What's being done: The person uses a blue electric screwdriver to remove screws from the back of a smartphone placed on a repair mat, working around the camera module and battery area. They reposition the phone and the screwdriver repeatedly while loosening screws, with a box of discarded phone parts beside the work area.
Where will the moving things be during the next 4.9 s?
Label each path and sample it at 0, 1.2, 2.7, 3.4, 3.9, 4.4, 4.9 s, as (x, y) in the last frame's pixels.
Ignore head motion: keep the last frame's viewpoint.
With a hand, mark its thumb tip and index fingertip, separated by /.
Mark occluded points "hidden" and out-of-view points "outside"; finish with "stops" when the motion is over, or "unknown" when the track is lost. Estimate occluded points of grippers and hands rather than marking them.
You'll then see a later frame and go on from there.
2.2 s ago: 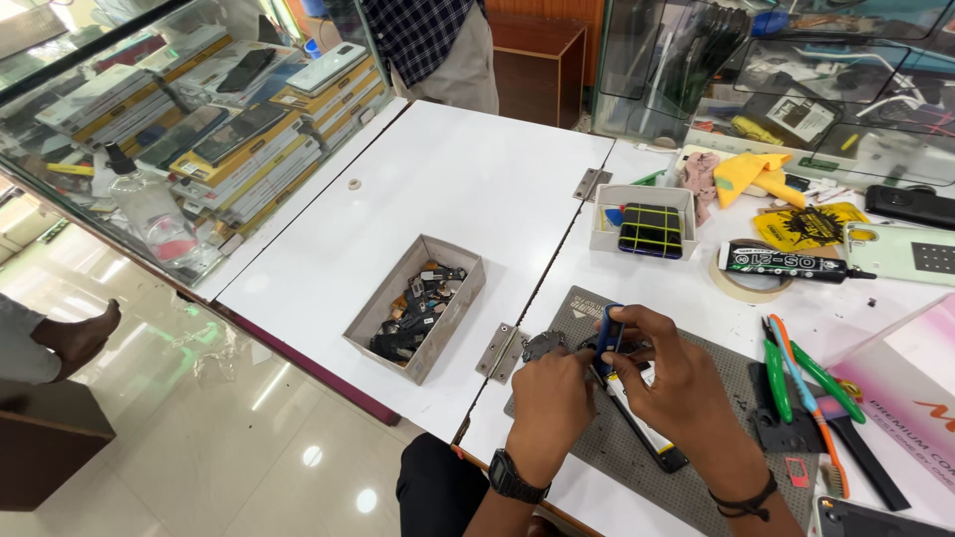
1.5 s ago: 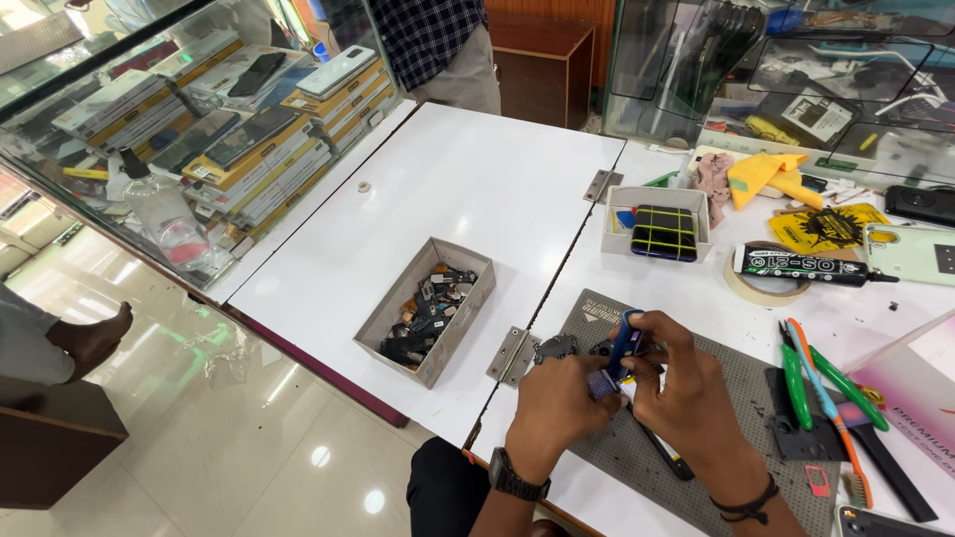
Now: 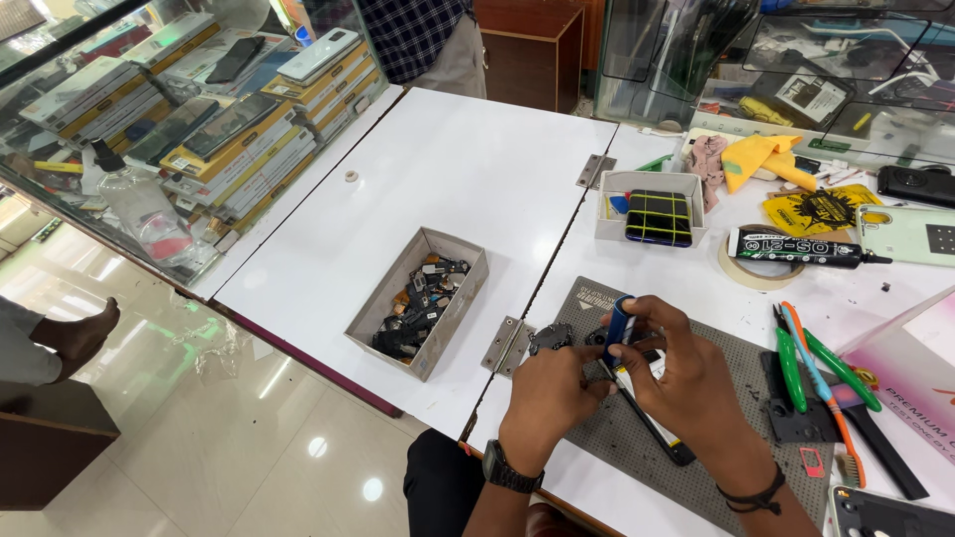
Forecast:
left hand: (616, 392)/(606, 357) (613, 406)/(592, 350) (608, 413)/(603, 369) (609, 408)/(601, 367) (614, 404)/(607, 363) (616, 411)/(608, 362) (620, 413)/(605, 371)

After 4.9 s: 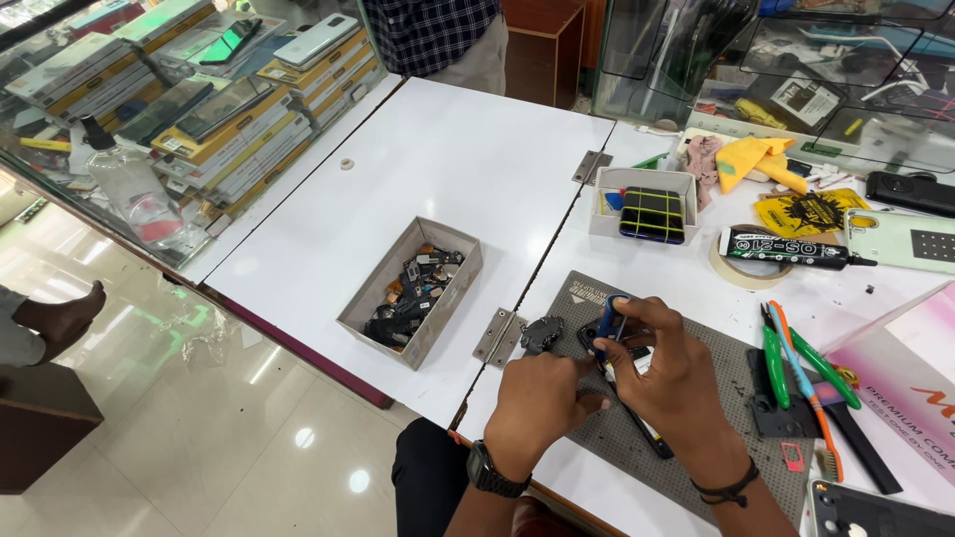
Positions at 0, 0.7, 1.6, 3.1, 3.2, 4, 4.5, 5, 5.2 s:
left hand: (607, 409)/(593, 367) (618, 405)/(600, 374) (618, 395)/(600, 400) (606, 317)/(594, 286) (576, 321)/(577, 304) (599, 362)/(605, 326) (584, 363)/(599, 331) stops
right hand: (599, 343)/(627, 299) (616, 334)/(640, 285) (599, 338)/(629, 297) (595, 332)/(616, 293) (600, 337)/(615, 294) (618, 334)/(640, 295) (605, 337)/(631, 296) stops

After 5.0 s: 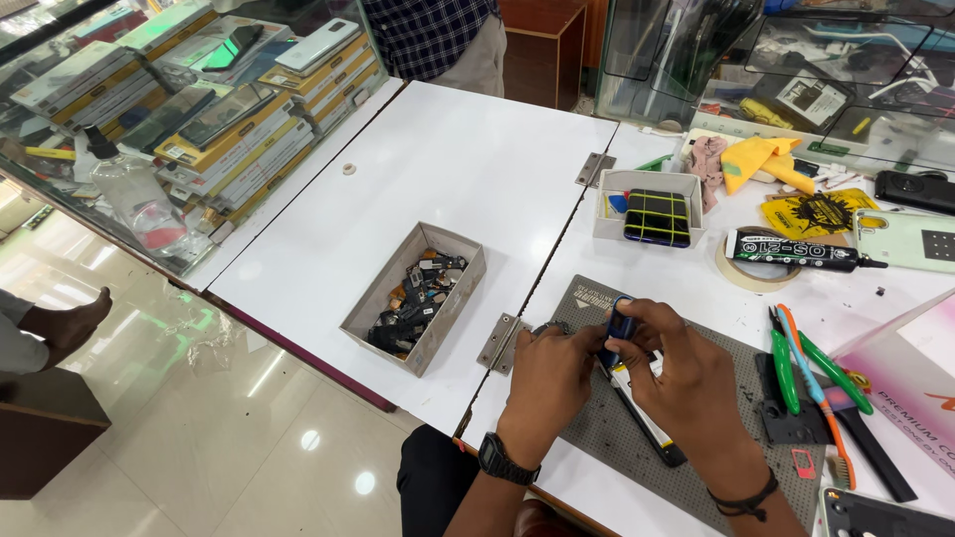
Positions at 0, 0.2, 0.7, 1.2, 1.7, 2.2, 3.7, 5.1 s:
blue electric screwdriver: (618, 328) (617, 330) (613, 330) (656, 317) (932, 283) (672, 310) (629, 324) (605, 325)
left hand: (588, 357)/(602, 336) (588, 360)/(603, 337) (580, 356)/(592, 335) (570, 355)/(584, 334) (567, 360)/(575, 343) (571, 374)/(572, 344) (571, 367)/(568, 342) (585, 359)/(589, 323)
right hand: (610, 344)/(632, 301) (612, 343)/(632, 302) (601, 347)/(622, 306) (646, 327)/(702, 288) (910, 288)/outside (669, 312)/(720, 277) (609, 345)/(644, 304) (588, 352)/(615, 297)

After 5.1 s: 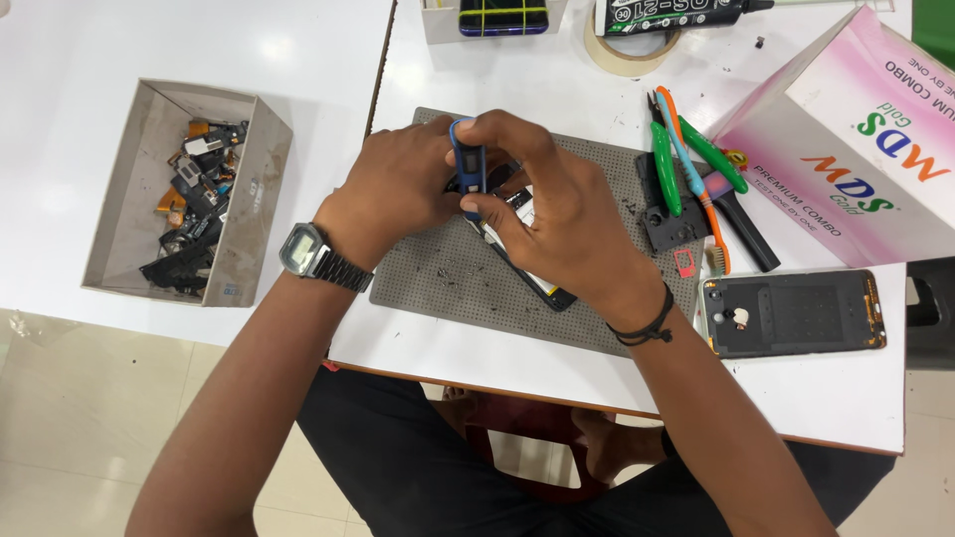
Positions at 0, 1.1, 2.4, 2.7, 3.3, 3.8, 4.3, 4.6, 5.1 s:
blue electric screwdriver: (470, 164) (493, 167) (473, 180) (471, 174) (461, 177) stops
left hand: (469, 200)/(464, 158) (479, 215)/(482, 147) (468, 203)/(467, 157) (463, 202)/(457, 160) (462, 199)/(456, 159) (454, 208)/(453, 175) (456, 220)/(451, 201) stops
right hand: (461, 201)/(471, 126) (485, 184)/(503, 114) (481, 190)/(472, 145) (480, 188)/(470, 141) (475, 189)/(458, 138) stops

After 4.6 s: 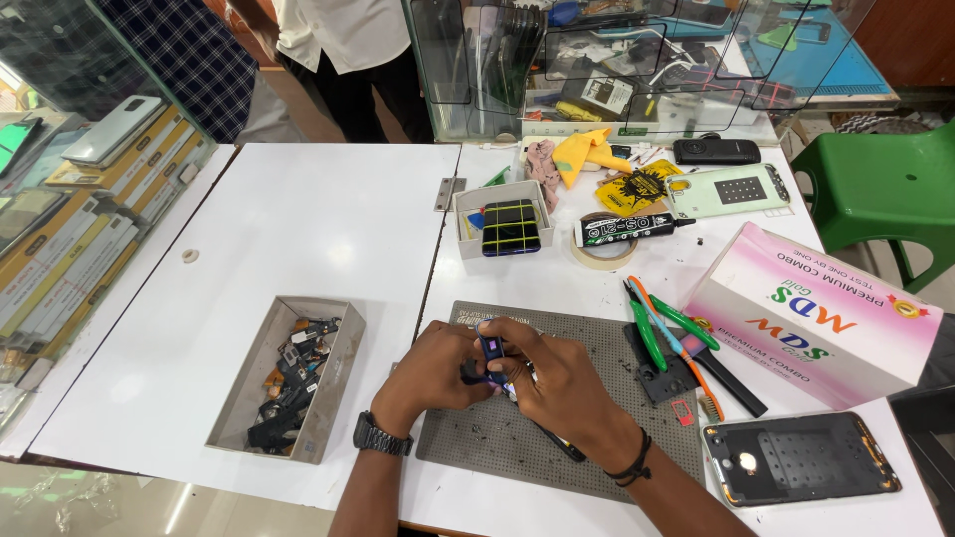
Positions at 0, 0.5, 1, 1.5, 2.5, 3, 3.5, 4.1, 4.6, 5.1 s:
blue electric screwdriver: (491, 349) (490, 352) (490, 351) (495, 349) (518, 321) (546, 287) (562, 271) (550, 280) (535, 288) (534, 289)
left hand: (488, 396)/(481, 375) (489, 391)/(480, 370) (490, 389)/(482, 371) (489, 387)/(484, 370) (492, 378)/(489, 378) (522, 343)/(507, 341) (544, 329)/(537, 322) (546, 334)/(532, 308) (532, 318)/(527, 297) (534, 319)/(525, 295)
right hand: (501, 359)/(490, 320) (498, 361)/(488, 324) (497, 360)/(489, 321) (511, 352)/(491, 319) (512, 333)/(527, 291) (539, 296)/(562, 256) (554, 276)/(574, 238) (544, 287)/(563, 246) (526, 302)/(541, 261) (523, 305)/(534, 260)

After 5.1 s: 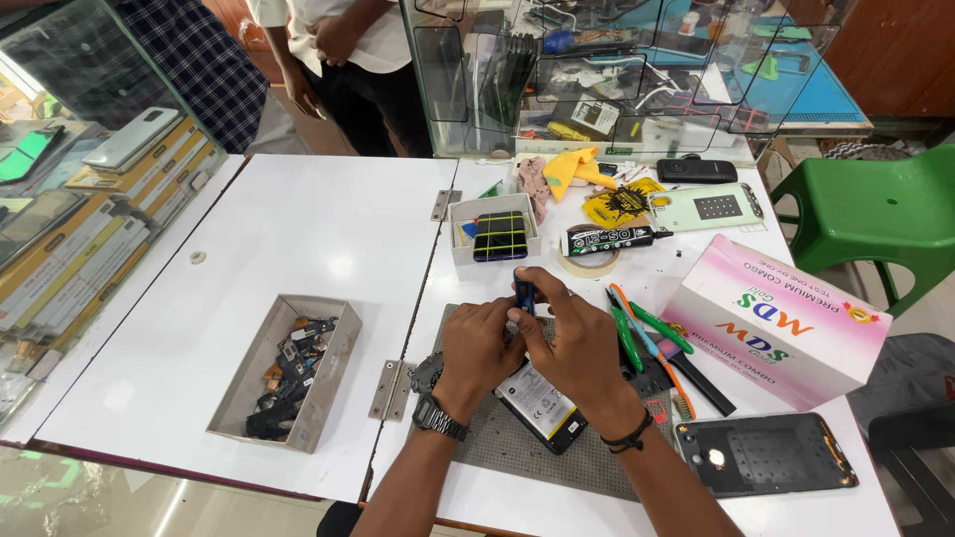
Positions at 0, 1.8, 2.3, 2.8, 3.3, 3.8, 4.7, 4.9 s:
blue electric screwdriver: (524, 297) (541, 298) (549, 298) (558, 296) (553, 292) (562, 319) (606, 293) (613, 296)
left hand: (525, 327)/(516, 303) (555, 323)/(532, 303) (561, 325)/(539, 308) (568, 323)/(548, 302) (548, 330)/(543, 306) (553, 349)/(545, 313) (490, 370)/(491, 363) (479, 396)/(482, 382)

